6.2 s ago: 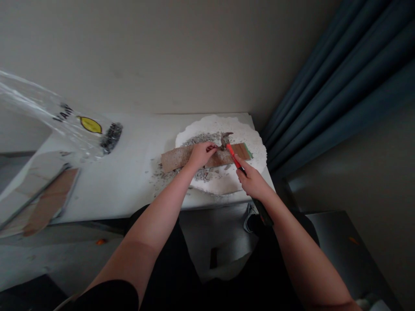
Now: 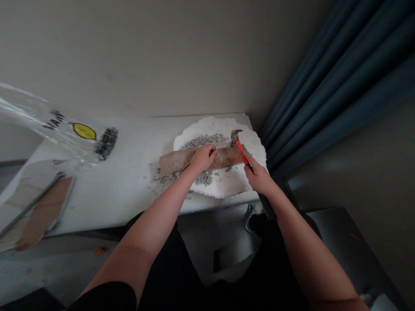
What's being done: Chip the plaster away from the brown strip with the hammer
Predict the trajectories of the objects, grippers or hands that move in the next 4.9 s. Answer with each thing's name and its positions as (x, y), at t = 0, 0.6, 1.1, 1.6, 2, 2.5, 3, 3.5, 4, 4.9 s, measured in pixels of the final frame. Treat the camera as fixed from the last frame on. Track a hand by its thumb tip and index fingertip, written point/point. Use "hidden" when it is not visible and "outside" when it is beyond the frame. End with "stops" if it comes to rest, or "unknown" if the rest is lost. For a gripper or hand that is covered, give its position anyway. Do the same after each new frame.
claw hammer with red and black handle: (246, 162) (246, 162) (247, 162) (247, 163) (247, 163) (246, 163) (246, 162) (242, 162) (239, 164) (236, 166)
left hand: (216, 151)/(216, 154) (216, 152)/(216, 155) (200, 132)/(199, 136) (203, 134)/(202, 139) (215, 147)/(214, 150) (216, 151)/(216, 154) (216, 152)/(217, 154) stops
right hand: (245, 168)/(242, 152) (245, 168)/(242, 152) (245, 168)/(242, 152) (245, 168)/(242, 151) (245, 168)/(242, 151) (244, 168)/(241, 151) (244, 168)/(241, 151) (242, 171)/(237, 150) (238, 174)/(233, 155) (237, 176)/(232, 157)

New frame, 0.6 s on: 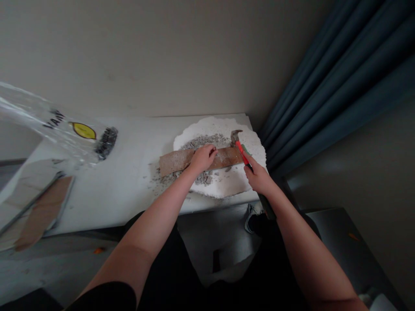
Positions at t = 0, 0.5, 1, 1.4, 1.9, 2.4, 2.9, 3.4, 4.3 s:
claw hammer with red and black handle: (246, 162) (247, 163) (246, 163) (246, 163) (246, 163) (246, 162) (242, 162) (239, 164) (236, 167)
left hand: (216, 152)/(216, 155) (200, 132)/(199, 137) (203, 134)/(202, 139) (215, 147)/(214, 150) (216, 151)/(216, 155) (216, 152)/(217, 154) stops
right hand: (245, 168)/(242, 152) (245, 168)/(242, 152) (245, 169)/(242, 152) (245, 169)/(242, 151) (244, 169)/(241, 151) (244, 169)/(241, 151) (242, 171)/(238, 150) (238, 174)/(233, 155) (237, 176)/(232, 157)

